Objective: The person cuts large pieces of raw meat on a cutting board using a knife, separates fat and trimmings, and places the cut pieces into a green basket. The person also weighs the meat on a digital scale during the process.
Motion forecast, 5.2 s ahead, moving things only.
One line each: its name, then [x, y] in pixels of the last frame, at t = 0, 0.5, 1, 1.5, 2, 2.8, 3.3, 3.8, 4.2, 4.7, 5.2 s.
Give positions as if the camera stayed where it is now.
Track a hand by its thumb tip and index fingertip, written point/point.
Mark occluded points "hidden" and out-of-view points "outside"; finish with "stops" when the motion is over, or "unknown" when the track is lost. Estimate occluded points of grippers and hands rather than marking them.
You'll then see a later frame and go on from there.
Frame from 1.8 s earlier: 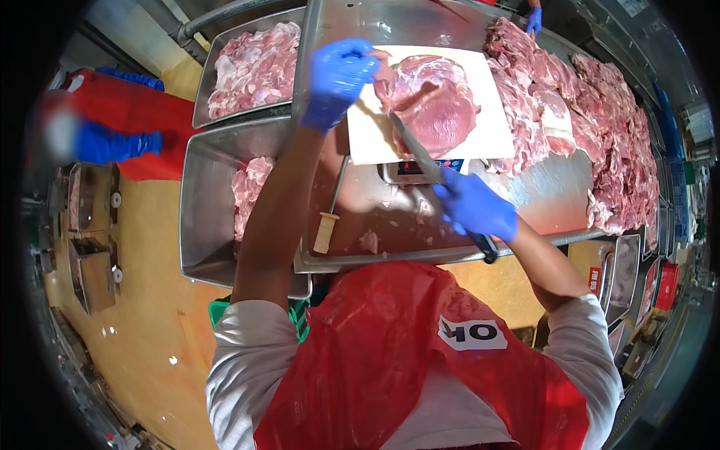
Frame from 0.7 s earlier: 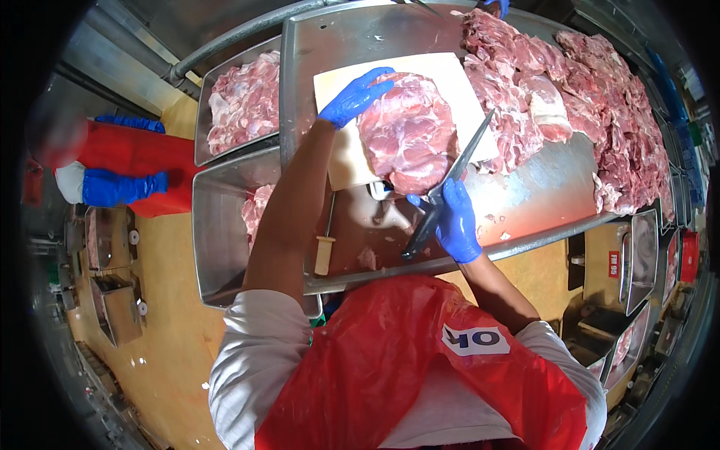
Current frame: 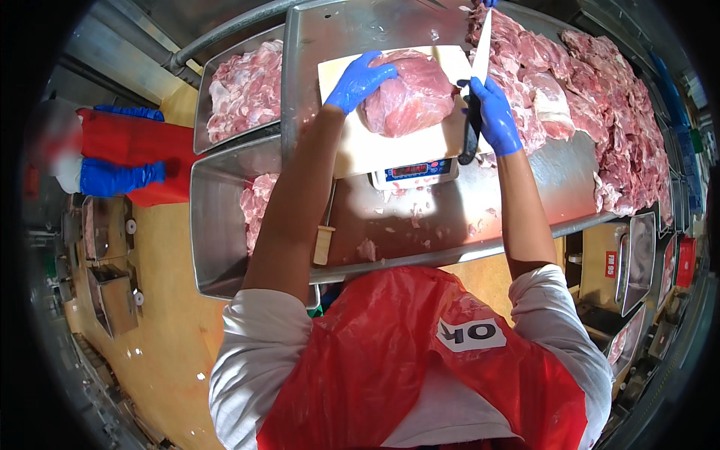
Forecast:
black-handled butcher knife: [477, 83] [457, 129] [466, 112] [407, 147] [416, 149] [388, 119] [372, 145] [446, 123] [499, 119] [457, 105] [484, 139]
rounded cut of raw meat: [408, 93] [410, 105] [414, 100] [423, 100] [425, 98] [408, 100] [395, 114] [395, 114] [412, 115] [426, 97] [414, 98]
small meat trimming: hidden hidden hidden hidden [382, 118] [364, 106] [345, 58] [159, 51] hidden hidden hidden
left hand: [397, 73]/[380, 56] [405, 87]/[423, 59] [384, 122]/[380, 109] [390, 104]/[386, 97] [361, 25]/[358, 23] [370, 103]/[363, 111] [366, 69]/[368, 67] [167, 30]/[160, 30] [387, 129]/[365, 89] [408, 95]/[409, 58] [406, 100]/[398, 70]
right hand: [471, 79]/[461, 81] [453, 130]/[445, 123] [459, 121]/[457, 131] [404, 152]/[411, 154] [410, 146]/[417, 144] [391, 127]/[393, 122] [355, 125]/[362, 127] [441, 126]/[440, 131] [494, 113]/[489, 123] [457, 95]/[444, 103] [478, 132]/[476, 138]

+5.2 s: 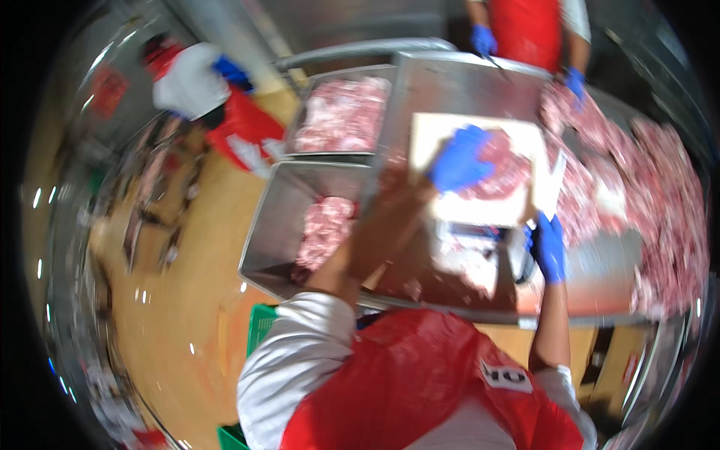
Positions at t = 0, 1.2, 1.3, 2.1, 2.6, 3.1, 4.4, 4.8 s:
black-handled butcher knife: [543, 217] [495, 182] [496, 174] [476, 195] [524, 253] [585, 235] [553, 202] [538, 183]
rounded cut of raw meat: [495, 165] [499, 169] [502, 166] [488, 168] [477, 177] [477, 177] [503, 179] [500, 172]
thick pink meat slice: hidden hidden hidden hidden [479, 157] [337, 361] hidden hidden
left hand: [488, 167]/[488, 140] [487, 145]/[476, 146] [494, 140]/[482, 140] [494, 140]/[488, 145] [436, 136]/[460, 126] [335, 349]/[337, 347] [493, 174]/[497, 152] [497, 162]/[495, 133]
right hand: [540, 211]/[537, 215] [491, 179]/[486, 193] [486, 163]/[484, 179] [465, 178]/[465, 191] [516, 230]/[514, 236] [582, 233]/[580, 238] [551, 203]/[543, 197] [536, 181]/[530, 179]

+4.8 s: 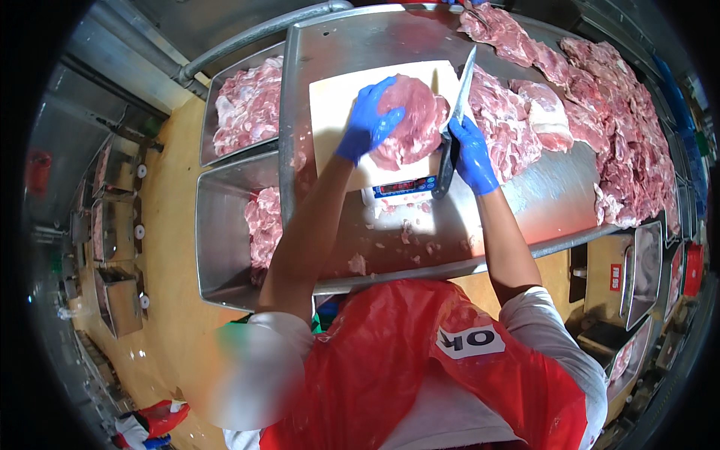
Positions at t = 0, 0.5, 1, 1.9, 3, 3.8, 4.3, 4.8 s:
black-handled butcher knife: [456, 121] [460, 146] [467, 145] [459, 155] [458, 140] [390, 129] [397, 133] [461, 196]
rounded cut of raw meat: [406, 121] [408, 125] [404, 124] [386, 129] [371, 123] [402, 118] [397, 116] [339, 133]
left hand: [401, 112]/[391, 81] [404, 104]/[391, 81] [364, 119]/[356, 103] [403, 101]/[409, 84] [386, 102]/[381, 73] [414, 111]/[434, 85] [424, 112]/[441, 83] [375, 81]/[365, 53]
right hand: [452, 119]/[446, 119] [457, 151]/[447, 141] [463, 150]/[455, 153] [454, 149]/[454, 139] [453, 144]/[449, 141] [396, 145]/[396, 138] [398, 146]/[406, 141] [467, 212]/[468, 201]

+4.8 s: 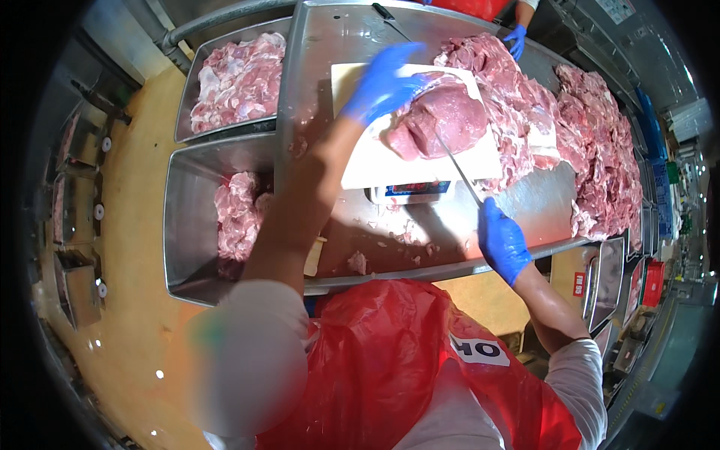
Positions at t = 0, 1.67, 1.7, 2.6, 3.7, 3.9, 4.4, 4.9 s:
black-handled butcher knife: [480, 205] [459, 199] [458, 197] [538, 215] [508, 181] [498, 120] [499, 130] [476, 114]
rounded cut of raw meat: [441, 116] [441, 116] [441, 116] [441, 116] [466, 144] [449, 125] [448, 120] [442, 117]
fatty meat strip: [402, 141] [378, 164] [381, 165] [326, 360] hidden hidden hidden hidden
left hand: [427, 80]/[420, 50] [365, 163]/[368, 160] [366, 163]/[369, 160] [267, 376]/[256, 359] [412, 107]/[402, 91] [403, 93]/[399, 82] [444, 122]/[407, 83] [418, 125]/[392, 80]
right hand: [485, 221]/[486, 211] [458, 199]/[459, 188] [462, 204]/[463, 192] [534, 216]/[530, 222] [509, 176]/[504, 176] [498, 114]/[483, 108] [497, 128]/[485, 118] [474, 118]/[460, 117]

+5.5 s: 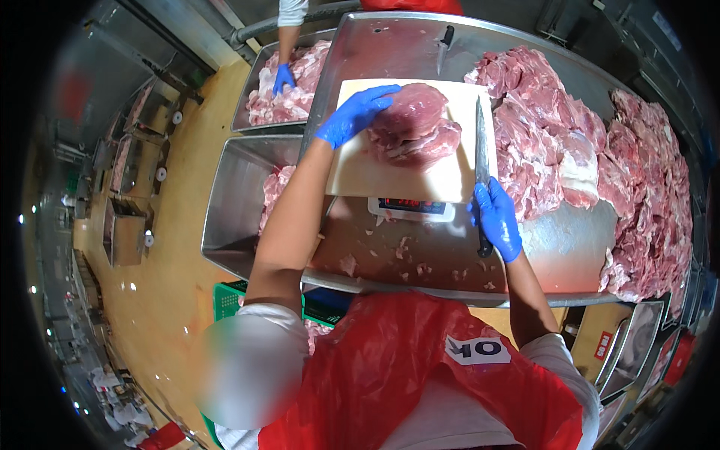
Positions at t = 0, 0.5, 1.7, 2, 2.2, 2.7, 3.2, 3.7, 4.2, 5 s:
black-handled butcher knife: [481, 178] [429, 153] [423, 223] [410, 125] [403, 191] [396, 190] [495, 213] [471, 132] [466, 154] [485, 178]
rounded cut of raw meat: [413, 125] [409, 125] [413, 130] [414, 124] [411, 128] [406, 132] [393, 140] [380, 140] [412, 153] [411, 143]
small meat trimming: hidden hidden hidden hidden hidden [367, 146] [286, 306] hidden hidden hidden
left hand: [393, 103]/[397, 88] [378, 125]/[376, 111] [363, 135]/[365, 135] [376, 119]/[381, 122] [373, 118]/[376, 123] [374, 132]/[370, 133] [276, 313]/[278, 304] [322, 119]/[333, 115] [400, 122]/[394, 98] [405, 94]/[417, 98]
right hand: [478, 188]/[475, 188] [425, 165]/[432, 164] [421, 235]/[431, 232] [399, 122]/[402, 135] [395, 191]/[396, 196] [383, 179]/[384, 187] [492, 217]/[487, 219] [466, 120]/[459, 124] [465, 143]/[456, 141] [485, 172]/[477, 162]

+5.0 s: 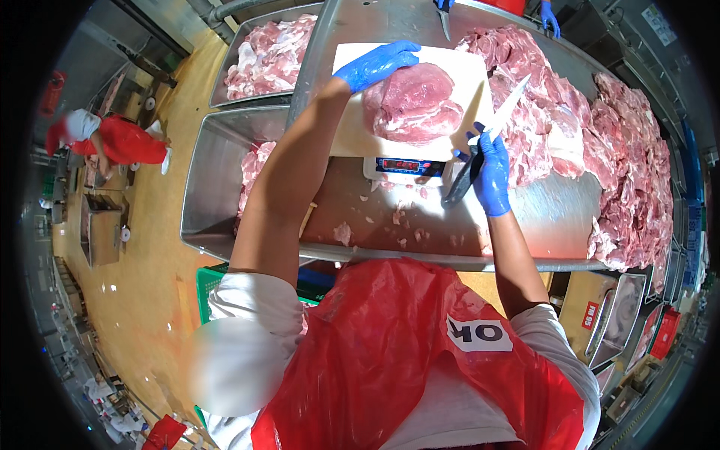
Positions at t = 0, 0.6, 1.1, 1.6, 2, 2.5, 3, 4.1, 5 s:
black-handled butcher knife: [486, 139] [505, 138] [480, 135] [375, 158] [344, 150] [558, 241] [565, 229] [563, 254] [556, 174]
rounded cut of raw meat: [412, 103] [408, 101] [407, 98] [337, 176] [214, 189] hidden hidden hidden hidden
large marbled meat slab: [523, 135] [523, 135] [523, 135] [523, 135] [523, 135] [523, 135] [522, 140] [537, 184] [501, 161]
left hand: [409, 56]/[419, 61] [414, 61]/[419, 56] [403, 56]/[411, 57] [309, 181]/[295, 152] [167, 226]/[166, 221] [510, 231]/[521, 210] [509, 160]/[500, 130] [508, 215]/[514, 187] [460, 209]/[444, 186]
right hand: [487, 133]/[478, 124] [509, 128]/[496, 120] [482, 127]/[470, 123] [374, 164]/[365, 154] [340, 156]/[331, 151] [559, 242]/[548, 239] [563, 232]/[556, 229] [561, 250]/[557, 245] [553, 179]/[552, 180]

